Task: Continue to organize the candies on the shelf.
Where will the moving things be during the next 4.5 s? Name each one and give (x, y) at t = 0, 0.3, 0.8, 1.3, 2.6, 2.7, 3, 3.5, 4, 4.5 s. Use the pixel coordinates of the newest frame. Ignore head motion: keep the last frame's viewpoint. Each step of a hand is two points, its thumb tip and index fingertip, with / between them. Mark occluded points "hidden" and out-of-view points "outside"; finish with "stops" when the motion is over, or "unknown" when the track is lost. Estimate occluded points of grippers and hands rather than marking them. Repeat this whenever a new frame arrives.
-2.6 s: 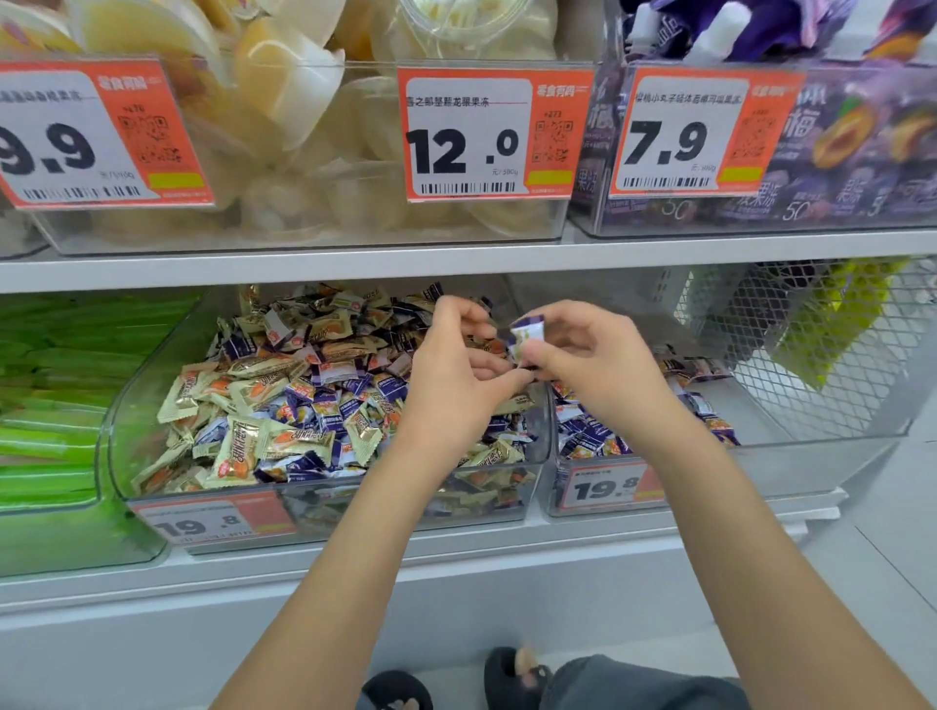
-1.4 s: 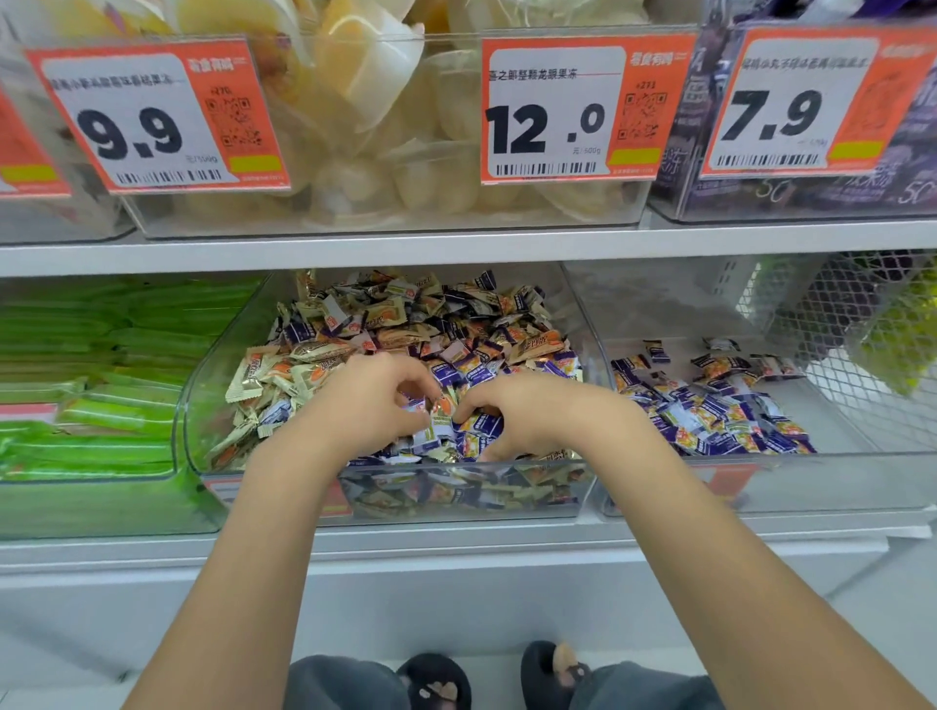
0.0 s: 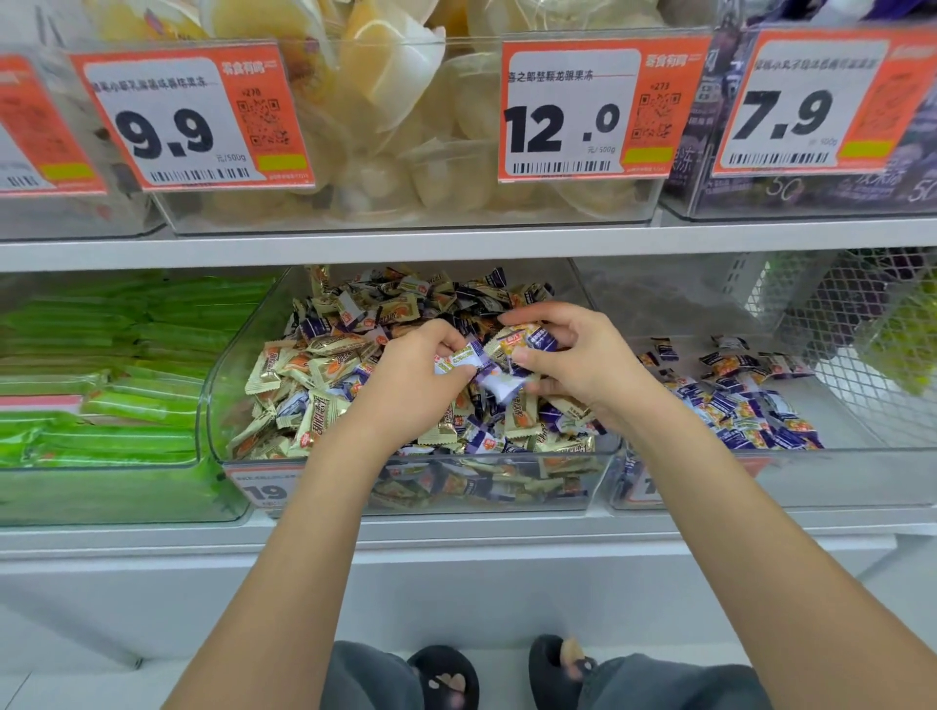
purple and white wrapped candy: (461, 357) (467, 351) (579, 341) hidden hidden hidden hidden hidden hidden hidden
bunch of purple wrapped candies: (515, 351) (532, 325) (680, 309) hidden hidden hidden hidden hidden hidden hidden
bunch of purple wrapped candies: hidden hidden hidden hidden hidden hidden (508, 339) (506, 366) (550, 324) hidden
left hand: (474, 359)/(471, 347) (478, 353)/(478, 333) (599, 352)/(599, 326) (717, 377)/(710, 317) (396, 414)/(414, 403) (398, 414)/(417, 404) (424, 401)/(437, 387) (480, 378)/(501, 346) (453, 366)/(475, 358) (495, 440)/(505, 423)
right hand: (509, 349)/(499, 319) (519, 337)/(517, 278) (659, 308)/(672, 284) (777, 305)/(745, 301) (455, 450)/(435, 398) (455, 440)/(446, 403) (494, 341)/(501, 329) (501, 341)/(496, 333) (551, 305)/(546, 294) (689, 321)/(647, 296)

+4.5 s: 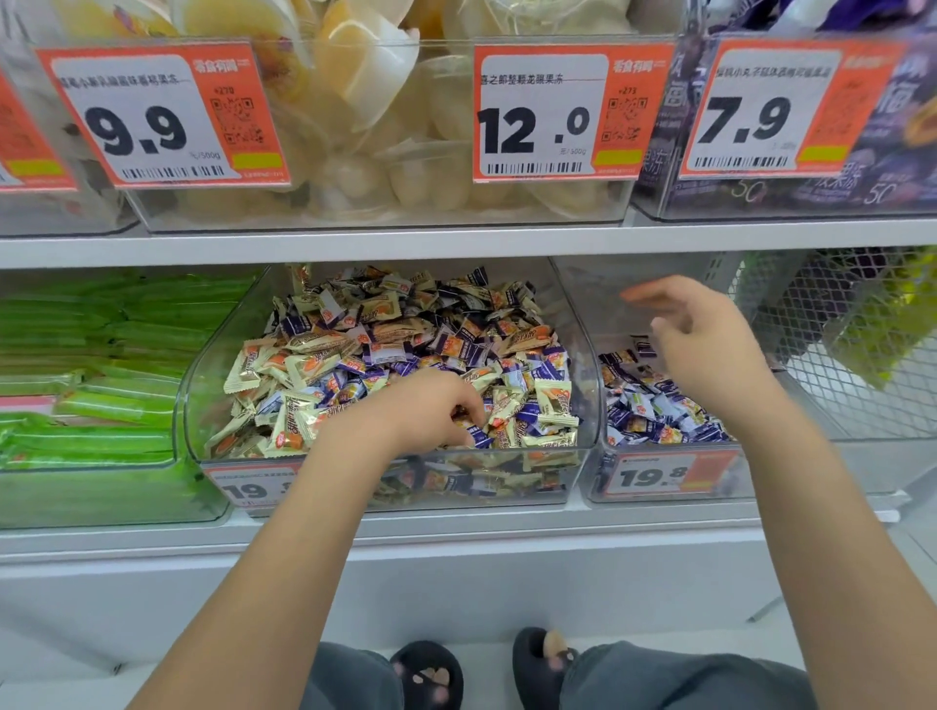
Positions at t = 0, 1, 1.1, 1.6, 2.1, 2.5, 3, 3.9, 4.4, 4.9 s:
purple and white wrapped candy: hidden hidden hidden (471, 366) (503, 330) (667, 325) hidden hidden hidden hidden
gold wrapped candy: hidden hidden hidden (436, 358) (431, 357) (463, 352) (470, 353) hidden hidden hidden
purple and white wrapped candy: hidden hidden hidden hidden (453, 360) (488, 349) (592, 302) hidden hidden hidden
left hand: (475, 436)/(485, 419) (503, 384)/(498, 359) (485, 370)/(481, 350) (450, 372)/(452, 357) (440, 370)/(460, 346) (481, 357)/(485, 341) (484, 361)/(497, 333) (437, 403)/(461, 415) (443, 400)/(459, 414) (445, 397)/(459, 407)
right hand: (662, 318)/(621, 293) (577, 306)/(555, 297) (556, 322)/(534, 309) (449, 382)/(448, 323) (497, 326)/(494, 317) (642, 325)/(661, 310) (587, 305)/(591, 300) (480, 429)/(501, 361) (470, 388)/(495, 363) (480, 385)/(484, 375)

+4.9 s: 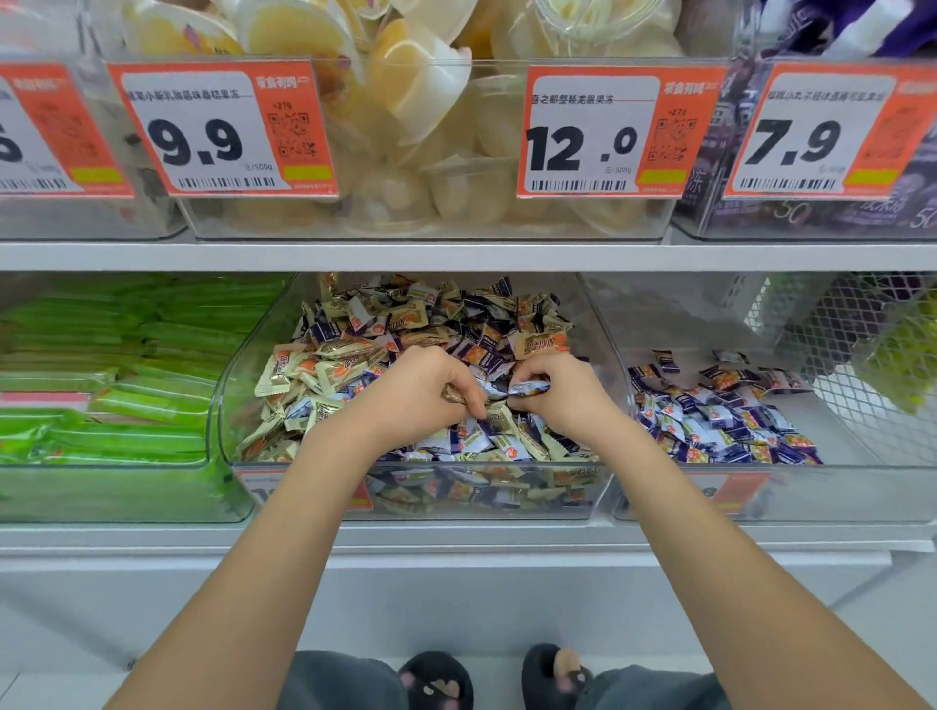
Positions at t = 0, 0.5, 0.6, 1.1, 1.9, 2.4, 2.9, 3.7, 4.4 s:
bunch of purple wrapped candies: (524, 388) (533, 350) (535, 349) (507, 342) hidden hidden hidden hidden hidden
bunch of purple wrapped candies: hidden hidden hidden hidden hidden hidden hidden (570, 417) (629, 338)
left hand: (472, 408)/(487, 419) (509, 370)/(493, 300) (508, 366)/(507, 313) (493, 359)/(485, 326) (517, 396)/(534, 387) (551, 428)/(553, 408) (590, 364)/(555, 332) (583, 434)/(583, 413) (657, 347)/(649, 329)
right hand: (505, 397)/(509, 387) (504, 339)/(497, 339) (506, 338)/(499, 339) (492, 349)/(485, 344) (762, 380)/(719, 369) (571, 371)/(537, 367) (585, 350)/(586, 341) (650, 338)/(642, 330) (651, 347)/(644, 315)

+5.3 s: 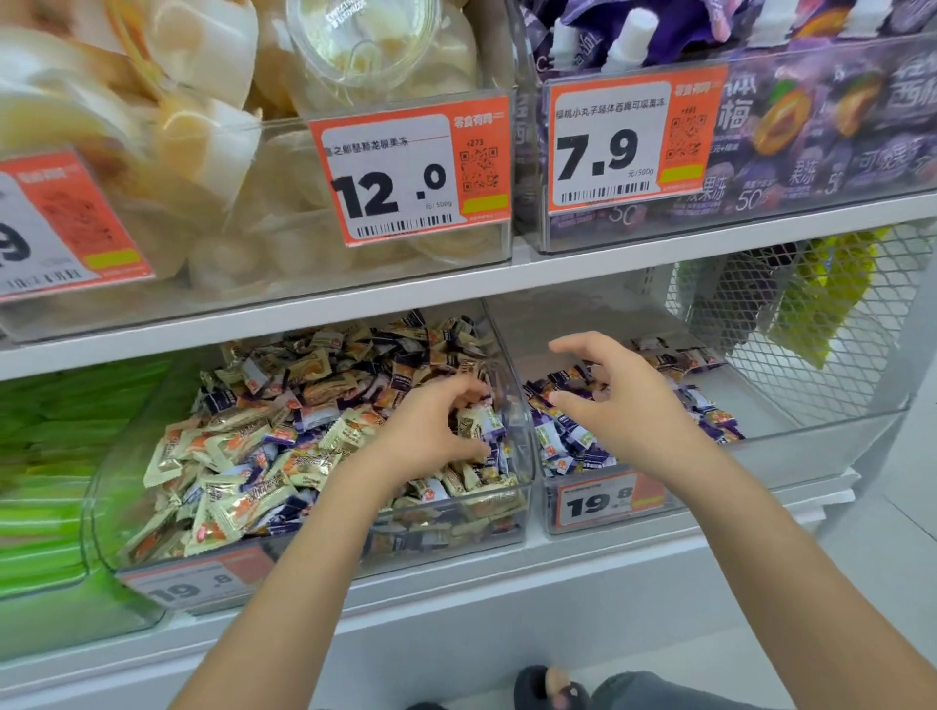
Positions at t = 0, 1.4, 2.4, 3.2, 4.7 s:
bunch of purple wrapped candies: hidden (485, 455) (453, 408) (427, 420) hidden
left hand: (492, 450)/(494, 393) (474, 483)/(503, 428) (465, 411)/(465, 400) (435, 387)/(446, 380) (467, 479)/(496, 458)
right hand: (548, 387)/(545, 342) (531, 428)/(510, 376) (523, 383)/(494, 349) (385, 444)/(402, 366) (515, 355)/(503, 339)

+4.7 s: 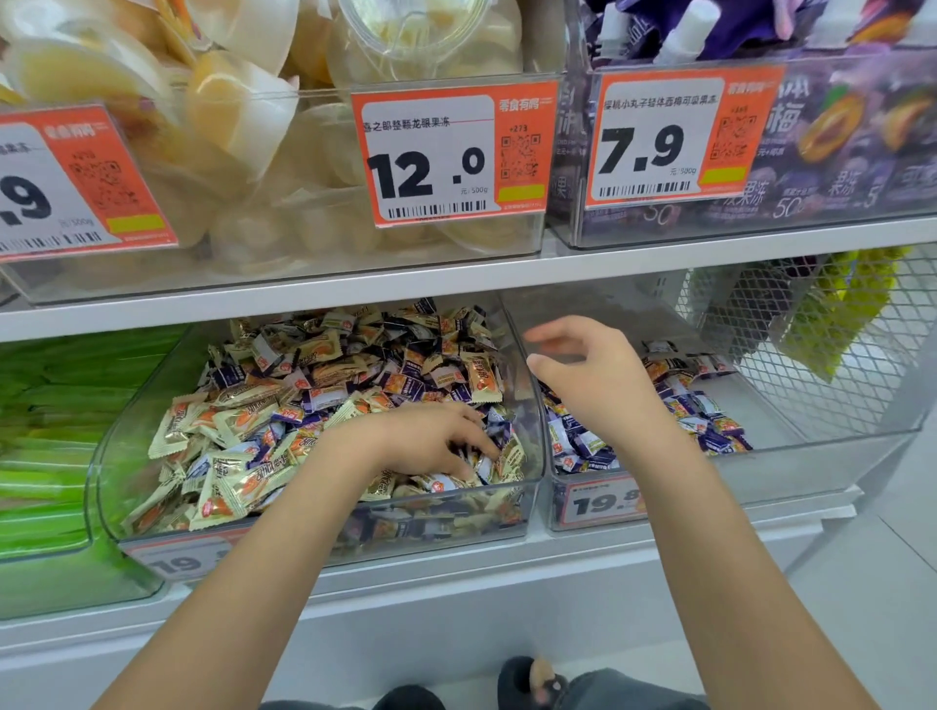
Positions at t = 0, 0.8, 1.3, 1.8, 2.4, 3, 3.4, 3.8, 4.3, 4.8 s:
purple and white wrapped candy: hidden (461, 444) (485, 377) (599, 350) hidden hidden hidden hidden hidden hidden
bunch of purple wrapped candies: hidden hidden hidden hidden hidden (481, 435) (483, 437) (478, 404) (493, 384) hidden
left hand: (473, 471)/(503, 452) (456, 456)/(470, 446) (497, 399)/(474, 389) (481, 393)/(483, 376) (486, 473)/(485, 379) (491, 469)/(491, 398) (491, 455)/(498, 420) (489, 420)/(491, 389) (512, 387)/(506, 377) (631, 404)/(617, 349)
right hand: (532, 350)/(520, 333) (544, 347)/(534, 330) (496, 411)/(486, 317) (580, 354)/(579, 341) (539, 378)/(547, 325) (541, 353)/(587, 305) (557, 339)/(602, 301) (568, 341)/(594, 305) (498, 415)/(484, 338) (663, 416)/(630, 354)

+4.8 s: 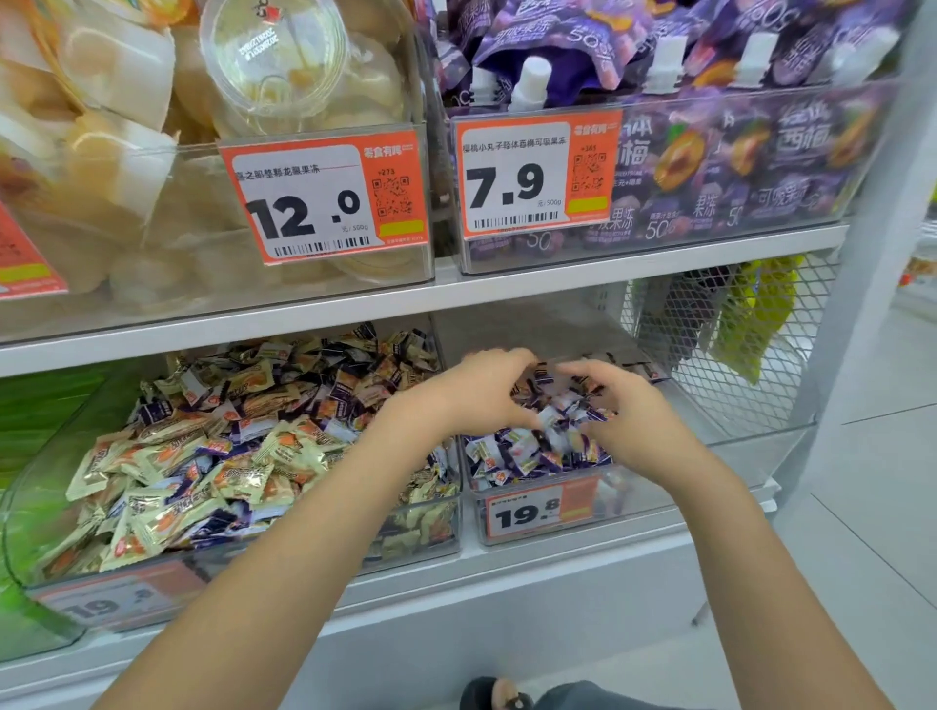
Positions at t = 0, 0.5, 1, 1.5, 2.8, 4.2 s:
left hand: (546, 417)/(538, 364) (352, 478)/(363, 459) (323, 443)/(313, 451) (309, 453)/(273, 466) (297, 460)/(261, 479) (313, 484)/(274, 497)
right hand: (582, 426)/(547, 368) (440, 398)/(400, 388) (374, 501)/(332, 468) (332, 496)/(340, 457) (361, 485)/(344, 484) (318, 451)/(313, 419)

